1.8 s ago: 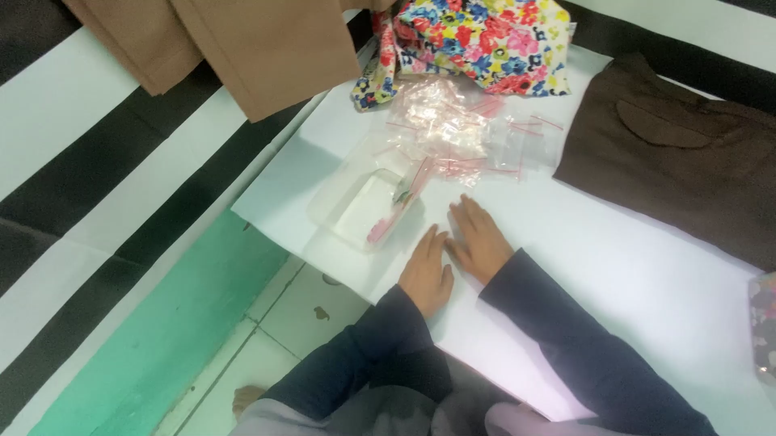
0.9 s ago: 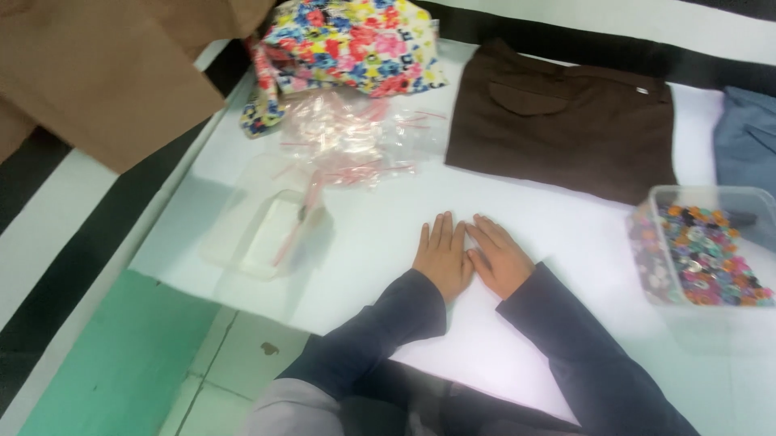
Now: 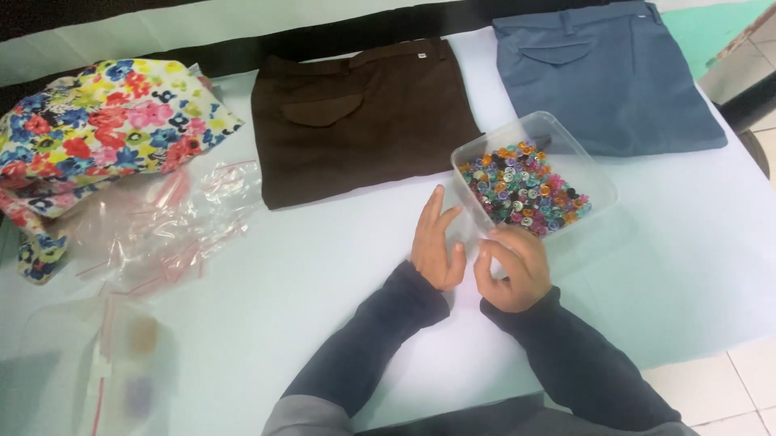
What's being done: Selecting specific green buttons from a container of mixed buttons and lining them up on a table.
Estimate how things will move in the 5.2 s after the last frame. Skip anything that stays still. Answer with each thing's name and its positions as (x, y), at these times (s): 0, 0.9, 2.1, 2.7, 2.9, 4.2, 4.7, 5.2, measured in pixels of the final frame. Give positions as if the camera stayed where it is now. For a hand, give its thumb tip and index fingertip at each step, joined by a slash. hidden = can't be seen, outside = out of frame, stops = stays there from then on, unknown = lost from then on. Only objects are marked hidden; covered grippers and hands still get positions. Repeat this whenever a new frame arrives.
left hand: (457, 247)/(459, 209) (496, 202)/(490, 187) (498, 210)/(497, 201) (493, 204)/(499, 189) (491, 203)/(499, 189) (503, 210)/(496, 200) (504, 203)/(491, 188) (505, 206)/(491, 215)
right hand: (482, 244)/(481, 245) (491, 221)/(493, 180) (517, 197)/(503, 184) (525, 176)/(517, 167) (529, 177)/(516, 171) (527, 175)/(517, 174) (524, 177)/(516, 182) (514, 177)/(517, 195)

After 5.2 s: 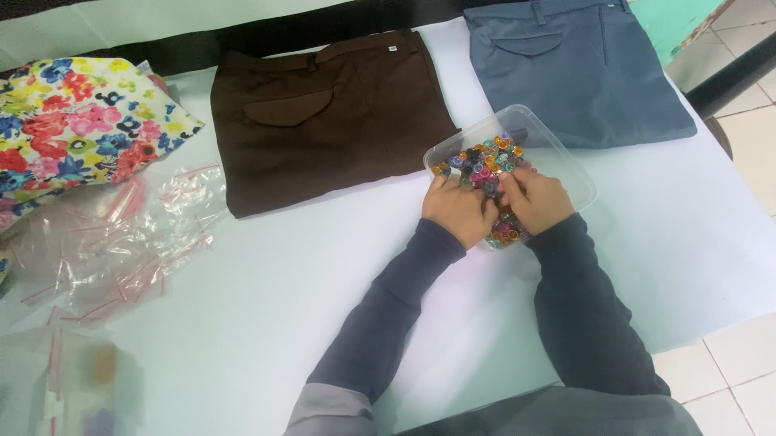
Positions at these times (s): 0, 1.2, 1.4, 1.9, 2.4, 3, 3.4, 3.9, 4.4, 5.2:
left hand: (492, 202)/(478, 211) (492, 199)/(479, 180) (494, 199)/(479, 182) (492, 201)/(481, 200) (492, 199)/(485, 176) (488, 199)/(482, 197) (495, 192)/(493, 178) (497, 196)/(475, 186) (495, 210)/(480, 190) (486, 196)/(482, 189)
right hand: (500, 173)/(504, 192) (509, 183)/(505, 160) (500, 196)/(491, 171) (502, 180)/(497, 179) (505, 185)/(496, 169) (502, 190)/(501, 183) (515, 171)/(501, 155) (516, 173)/(516, 171) (495, 210)/(494, 171) (508, 195)/(503, 175)

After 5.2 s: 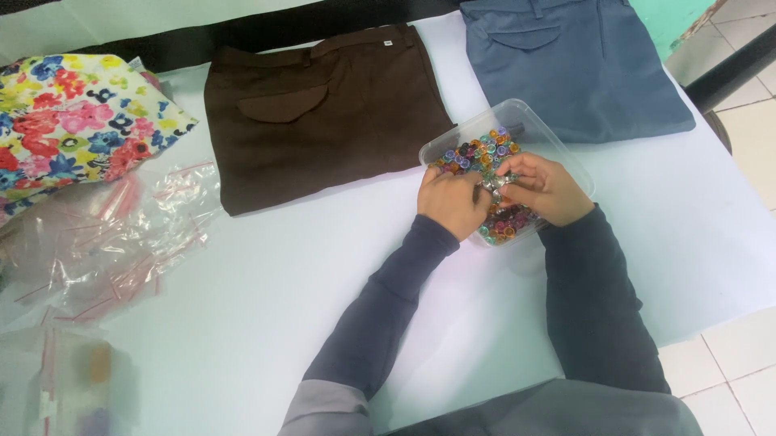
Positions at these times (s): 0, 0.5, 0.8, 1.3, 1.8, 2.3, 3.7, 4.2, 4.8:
translucent green button: hidden hidden (494, 175) (489, 179) (488, 171) (439, 218) hidden hidden hidden
left hand: (482, 192)/(479, 185) (488, 192)/(478, 172) (484, 189)/(487, 184) (483, 184)/(479, 177) (483, 175)/(480, 174) (434, 221)/(438, 214) (358, 232)/(351, 230) (361, 237)/(357, 234) (357, 229)/(355, 224)
right hand: (505, 191)/(500, 171) (500, 179)/(499, 172) (498, 180)/(500, 174) (492, 185)/(498, 180) (493, 173)/(498, 178) (446, 221)/(445, 224) (367, 241)/(359, 228) (371, 239)/(364, 231) (369, 237)/(359, 221)

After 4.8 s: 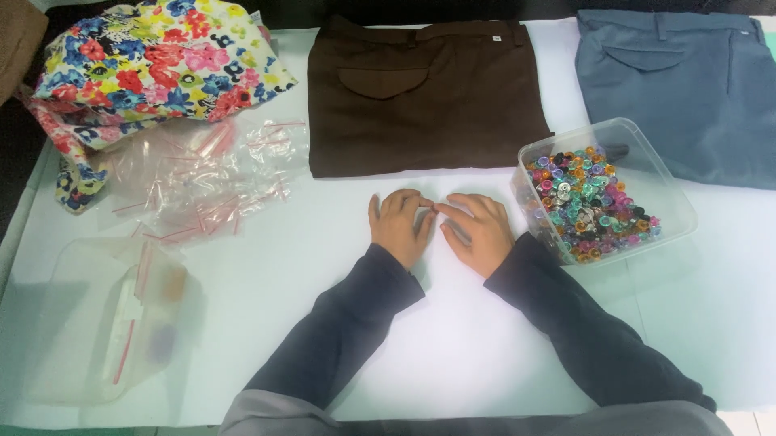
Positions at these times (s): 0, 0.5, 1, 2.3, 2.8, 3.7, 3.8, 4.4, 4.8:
left hand: (430, 216)/(428, 211) (431, 214)/(425, 208) (430, 215)/(425, 205) (504, 257)/(512, 232) (563, 218)/(555, 201) (552, 200)/(560, 186) (552, 201)/(559, 190) (559, 186)/(554, 179) (558, 194)/(560, 180)
right hand: (443, 226)/(436, 208) (440, 228)/(433, 206) (439, 229)/(435, 205) (577, 200)/(573, 195) (577, 196)/(574, 171) (560, 210)/(574, 183) (556, 211)/(570, 180) (593, 194)/(589, 172) (595, 201)/(585, 170)

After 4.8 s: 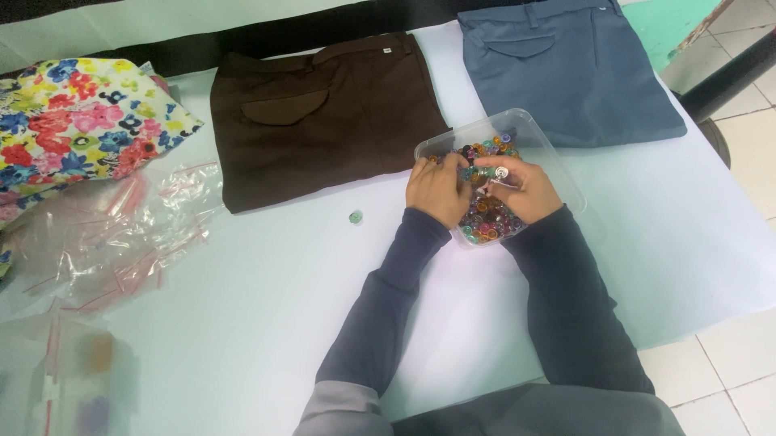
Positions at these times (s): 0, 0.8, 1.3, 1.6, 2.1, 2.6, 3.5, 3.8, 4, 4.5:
translucent green button: hidden hidden (480, 177) (475, 171) (463, 178) (424, 222) hidden hidden hidden hidden
left hand: (465, 183)/(463, 170) (469, 186)/(466, 175) (473, 179)/(466, 187) (471, 171)/(463, 185) (461, 182)/(459, 183) (424, 224)/(425, 225) (357, 228)/(356, 227) (346, 223)/(344, 221) (340, 219)/(339, 219) (340, 217)/(339, 218)
right hand: (492, 184)/(477, 157) (496, 186)/(478, 154) (492, 189)/(479, 151) (481, 177)/(480, 165) (468, 184)/(470, 181) (431, 215)/(429, 219) (381, 248)/(377, 221) (373, 246)/(365, 219) (359, 241)/(346, 217) (363, 243)/(350, 219)

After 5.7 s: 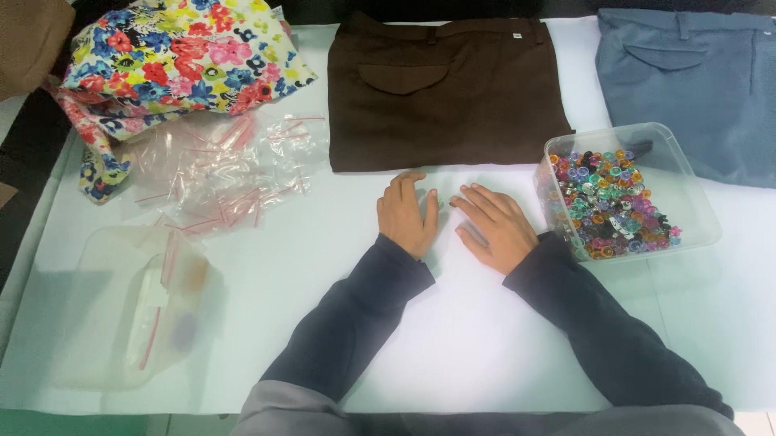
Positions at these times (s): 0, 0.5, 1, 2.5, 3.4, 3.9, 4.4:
translucent green button: hidden hidden hidden (610, 178) (605, 178) (602, 185) (586, 206)
left hand: (433, 192)/(422, 182) (495, 255)/(496, 227) (593, 202)/(612, 166) (590, 201)/(595, 168) (605, 183)/(607, 177) (613, 189)/(595, 193) (594, 206)/(586, 207)
right hand: (456, 230)/(452, 201) (517, 231)/(509, 233) (600, 192)/(599, 169) (606, 188)/(606, 174) (614, 184)/(608, 172) (624, 192)/(608, 182) (616, 201)/(595, 201)

